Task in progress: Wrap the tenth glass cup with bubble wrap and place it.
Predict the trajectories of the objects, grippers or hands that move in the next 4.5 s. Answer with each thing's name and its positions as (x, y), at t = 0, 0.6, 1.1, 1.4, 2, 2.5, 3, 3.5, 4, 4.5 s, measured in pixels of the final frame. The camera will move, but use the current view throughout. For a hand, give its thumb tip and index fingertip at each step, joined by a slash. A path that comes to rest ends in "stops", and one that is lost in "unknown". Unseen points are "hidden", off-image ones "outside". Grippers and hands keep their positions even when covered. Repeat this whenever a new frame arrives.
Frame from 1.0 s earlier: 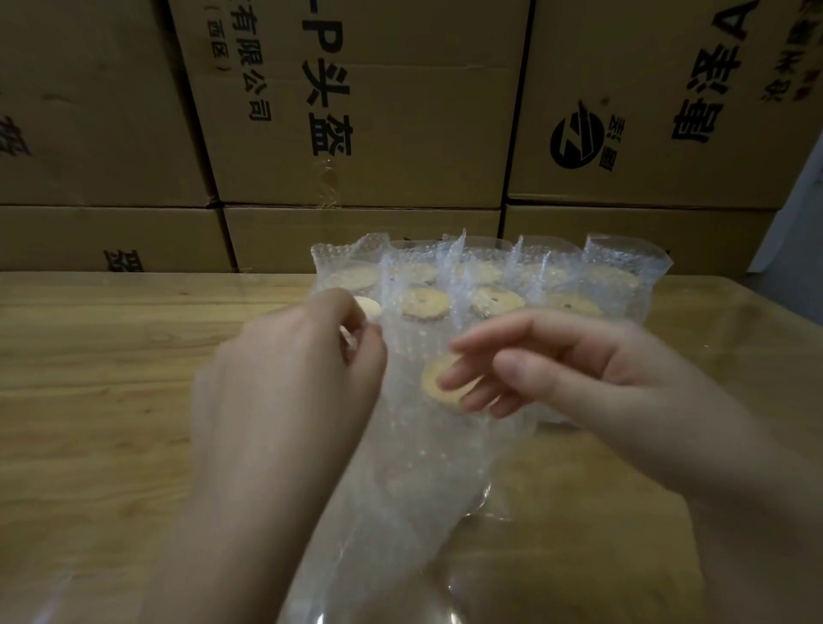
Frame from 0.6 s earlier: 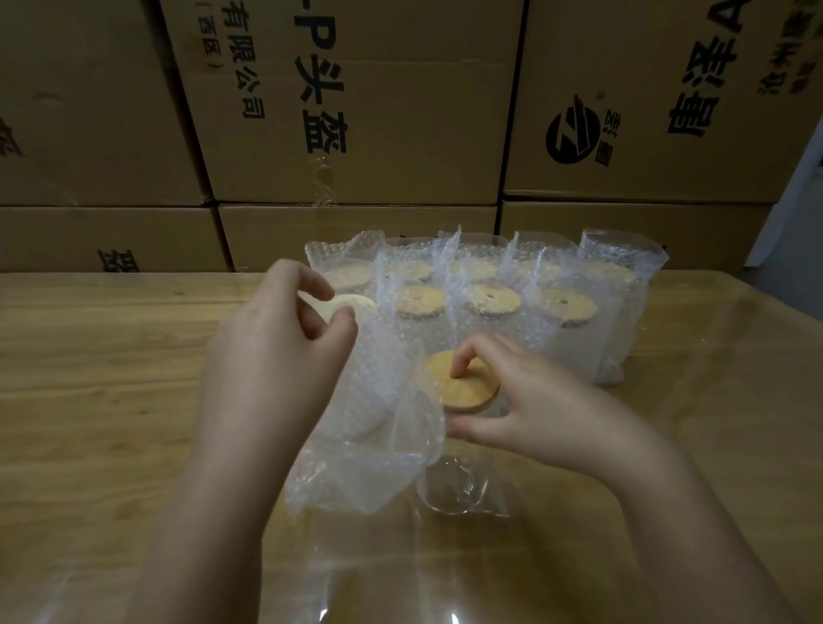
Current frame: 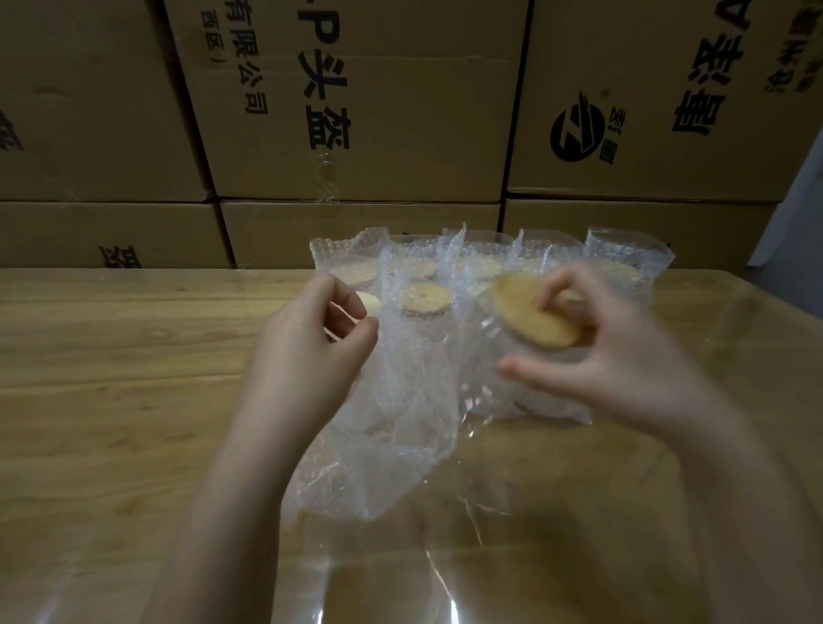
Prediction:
glass cup with bamboo lid: (504, 358) (487, 332) (486, 340) (461, 390) (415, 420) (403, 422) (407, 436) (419, 432) stops
bubble wrap bag: (373, 418) (394, 423) (433, 400) (439, 426) (398, 438) (395, 443) (407, 424) (424, 417) stops
left hand: (372, 314)/(363, 320) (389, 315)/(378, 300) (432, 301)/(430, 318) (424, 331)/(427, 335) (391, 324)/(387, 331) (419, 423)/(407, 395) (376, 369)/(377, 376) (373, 352)/(376, 355) (349, 349)/(351, 343) (391, 445)/(387, 370)
right hand: (497, 377)/(529, 315) (591, 293)/(570, 254) (506, 339)/(560, 262) (443, 377)/(481, 325) (385, 402)/(415, 364) (396, 389)/(393, 357) (495, 297)/(443, 304) (516, 336)/(486, 340) (503, 329)/(501, 334) (467, 482)/(442, 376)

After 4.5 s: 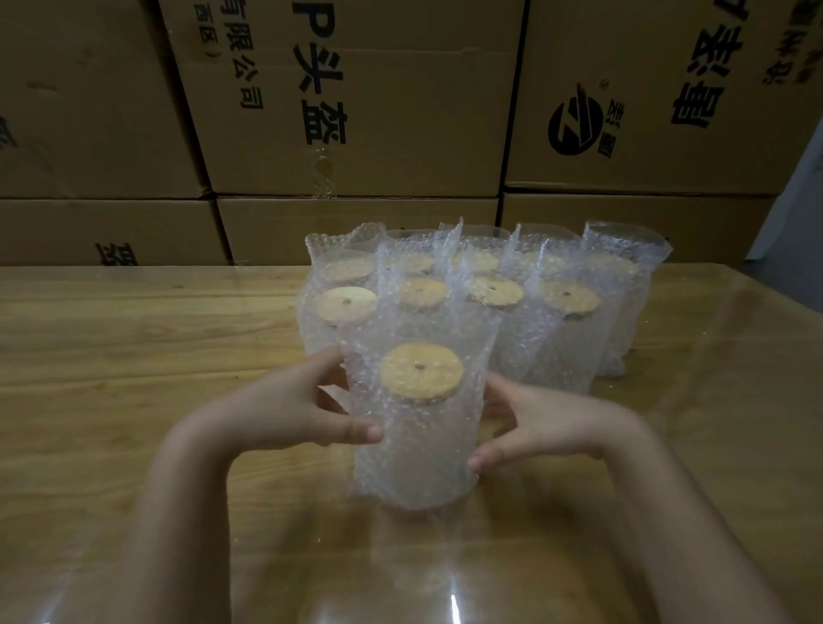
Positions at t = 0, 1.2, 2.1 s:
glass cup with bamboo lid: (420, 426) (809, 268) (627, 353)
bubble wrap bag: (418, 412) (815, 232) (631, 344)
left hand: (387, 439)/(384, 365) (280, 329)/(287, 321) (352, 399)/(342, 360)
right hand: (463, 476)/(439, 370) (764, 276)/(787, 236) (593, 346)/(653, 319)

